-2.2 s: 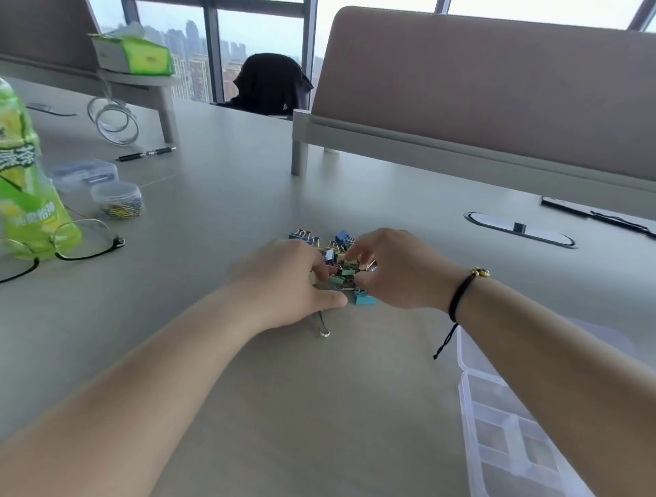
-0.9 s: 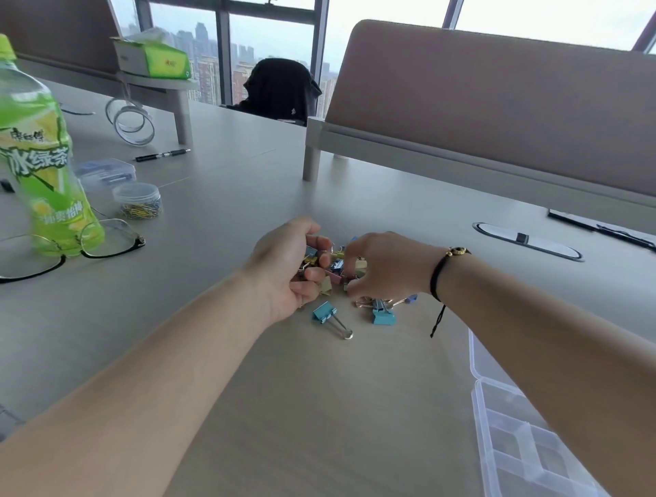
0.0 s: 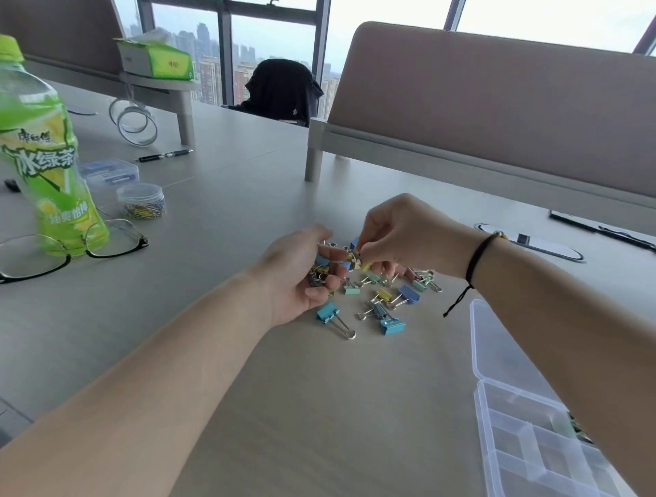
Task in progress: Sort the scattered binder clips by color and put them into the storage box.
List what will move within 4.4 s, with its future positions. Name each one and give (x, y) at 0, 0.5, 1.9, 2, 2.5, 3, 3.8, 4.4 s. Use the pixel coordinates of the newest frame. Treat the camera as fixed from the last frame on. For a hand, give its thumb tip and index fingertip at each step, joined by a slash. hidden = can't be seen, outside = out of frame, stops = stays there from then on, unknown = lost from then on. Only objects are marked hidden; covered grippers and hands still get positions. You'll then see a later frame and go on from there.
handful of small colored binder clips: (322, 271) (314, 262) (599, 375) (587, 393) (576, 423) (570, 419) (570, 406) (604, 362)
small blue binder clip: hidden hidden outside outside (642, 451) (645, 451) (632, 445) (650, 446)
left hand: (333, 239)/(346, 261) (324, 241)/(334, 250) outside/(623, 414) outside/(616, 427) (630, 454)/(606, 444) (630, 456)/(615, 449) (614, 455)/(588, 439) outside/(624, 377)
right hand: (364, 257)/(365, 257) (343, 270)/(357, 270) (631, 445)/(649, 424) (630, 441)/(653, 422) (621, 477)/(644, 475) (642, 476)/(644, 463) (626, 481)/(632, 469) (647, 422)/(655, 406)

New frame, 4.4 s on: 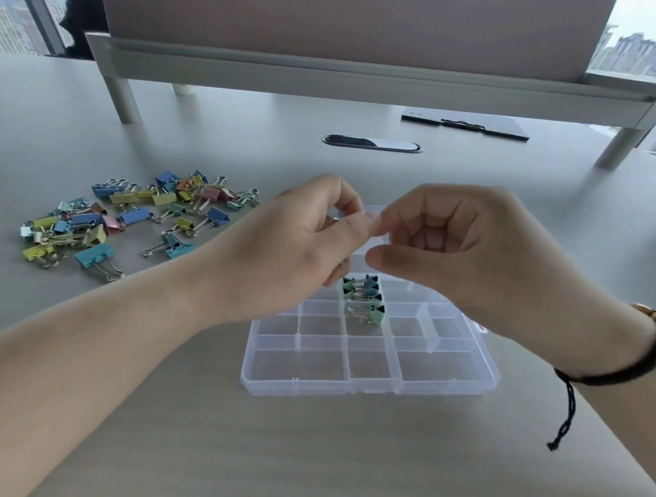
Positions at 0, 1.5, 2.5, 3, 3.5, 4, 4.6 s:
handful of small colored binder clips: (334, 217) (316, 251) (325, 252) (334, 285) (321, 261) (322, 269) (324, 278)
small light blue binder clip: hidden hidden hidden hidden hidden (377, 298) (374, 313)
left hand: (384, 207)/(363, 228) (391, 314)/(376, 293) (386, 278)/(371, 279) (418, 214)/(390, 236) (388, 226)/(386, 246) (379, 196)/(315, 242) (385, 317)/(365, 310)
right hand: (364, 261)/(373, 244) (359, 323)/(369, 319) (352, 335)/(375, 312) (347, 264)/(349, 268) (368, 251)/(379, 258) (371, 304)/(378, 309) (368, 326)/(372, 322)

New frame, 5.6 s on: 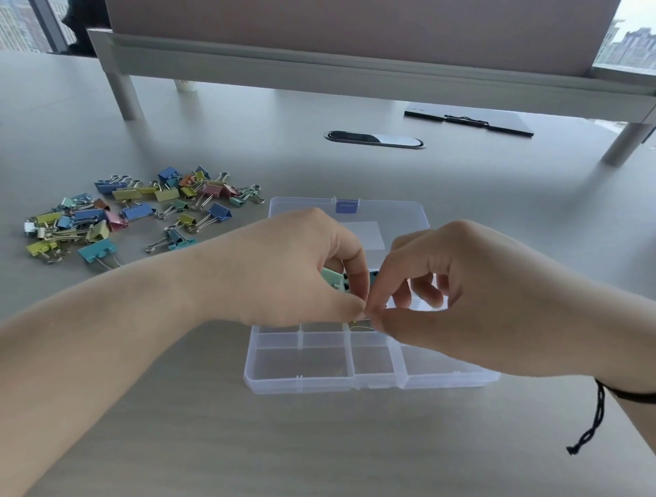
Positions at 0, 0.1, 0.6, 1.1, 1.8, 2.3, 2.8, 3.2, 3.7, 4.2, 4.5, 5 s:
handful of small colored binder clips: (333, 278) (330, 275) (326, 261) hidden hidden (318, 272) hidden hidden hidden hidden hidden hidden
small light blue binder clip: (365, 317) (364, 321) (369, 314) (379, 318) (379, 318) (379, 318) hidden hidden hidden hidden hidden hidden
small green binder clip: hidden hidden hidden (367, 249) (369, 286) (370, 311) (370, 309) (369, 305) (366, 306) (365, 308) (364, 306) (350, 308)
left hand: (375, 303)/(366, 301) (376, 301)/(367, 299) (391, 272)/(372, 285) (377, 231)/(374, 233) (395, 231)/(378, 244) (391, 300)/(369, 299) (372, 308)/(354, 308) (370, 304)/(354, 301) (368, 304)/(352, 301) (370, 299)/(350, 303) (375, 302)/(358, 287) (366, 292)/(358, 285)
right hand: (366, 324)/(356, 322) (365, 343)/(348, 335) (342, 357)/(338, 334) (374, 254)/(370, 265) (367, 256)/(368, 273) (385, 313)/(392, 314) (384, 305)/(390, 316) (382, 304)/(381, 310) (384, 312)/(360, 302) (376, 320)/(354, 311) (377, 320)/(359, 315) (359, 332)/(336, 325)

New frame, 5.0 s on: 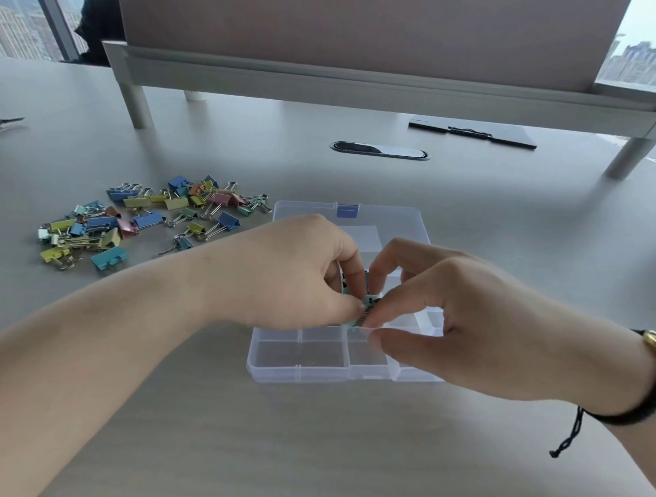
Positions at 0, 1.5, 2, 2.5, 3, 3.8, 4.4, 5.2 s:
handful of small colored binder clips: hidden (334, 284) (326, 278) (317, 272) (314, 270) (312, 269) (312, 268) (319, 277)
small yellow binder clip: hidden (358, 249) (380, 281) (371, 314) (368, 313) (364, 312) (363, 312) (367, 316)
left hand: (373, 303)/(365, 296) (365, 281)/(390, 281) (383, 288)/(363, 295) (373, 306)/(362, 312) (371, 312)/(366, 310) (367, 310)/(362, 310) (365, 308)/(356, 312) (367, 312)/(360, 315)
right hand: (367, 344)/(344, 336) (373, 280)/(342, 242) (375, 298)/(373, 288) (370, 314)/(367, 310) (366, 311)/(366, 316) (368, 314)/(364, 315) (366, 309)/(360, 307) (373, 322)/(360, 319)

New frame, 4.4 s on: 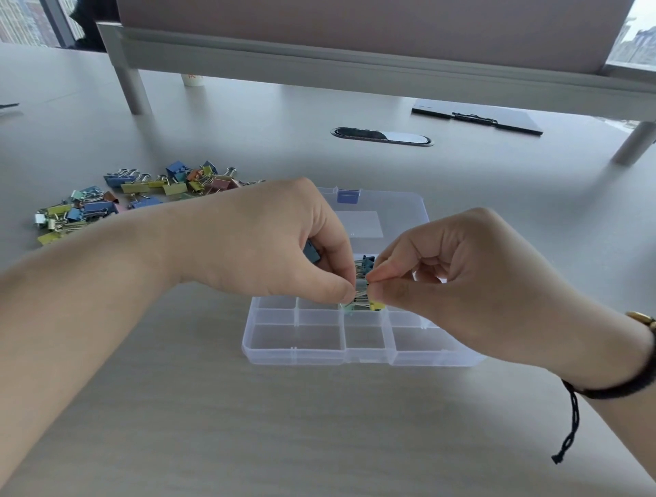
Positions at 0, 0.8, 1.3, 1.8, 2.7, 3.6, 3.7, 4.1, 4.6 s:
left hand: (366, 291)/(356, 296) (367, 296)/(361, 299) (369, 306)/(365, 299) (374, 307)/(372, 304) (324, 192)/(330, 206) (137, 226)/(132, 222) (148, 239)/(146, 226) (143, 243)/(141, 248) (124, 208)/(104, 210)
right hand: (367, 292)/(361, 290) (374, 305)/(361, 302) (372, 309)/(368, 308) (388, 312)/(369, 323) (363, 298)/(367, 310) (164, 233)/(155, 223) (161, 238)/(153, 229) (162, 238)/(162, 233) (182, 243)/(181, 210)

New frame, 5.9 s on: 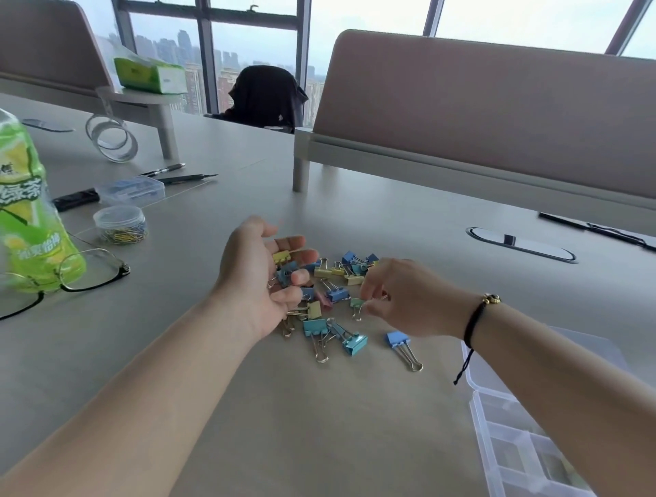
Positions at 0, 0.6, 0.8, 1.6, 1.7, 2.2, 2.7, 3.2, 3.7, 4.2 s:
handful of small colored binder clips: (286, 266) hidden hidden hidden hidden hidden hidden (275, 279) hidden hidden
left hand: (280, 236)/(307, 247) (246, 198)/(248, 233) (277, 241)/(274, 264) (285, 308)/(275, 294) (285, 309)/(266, 297) (277, 286)/(257, 296) (275, 247)/(250, 277) (284, 242)/(302, 267) (274, 247)/(266, 279) (291, 261)/(279, 286)
right hand: (361, 302)/(359, 303) (314, 282)/(311, 277) (313, 293)/(306, 297) (297, 296)/(290, 281) (303, 299)/(297, 284) (311, 319)/(319, 307) (327, 314)/(333, 316) (272, 248)/(278, 245) (264, 334)/(271, 310) (296, 325)/(292, 322)

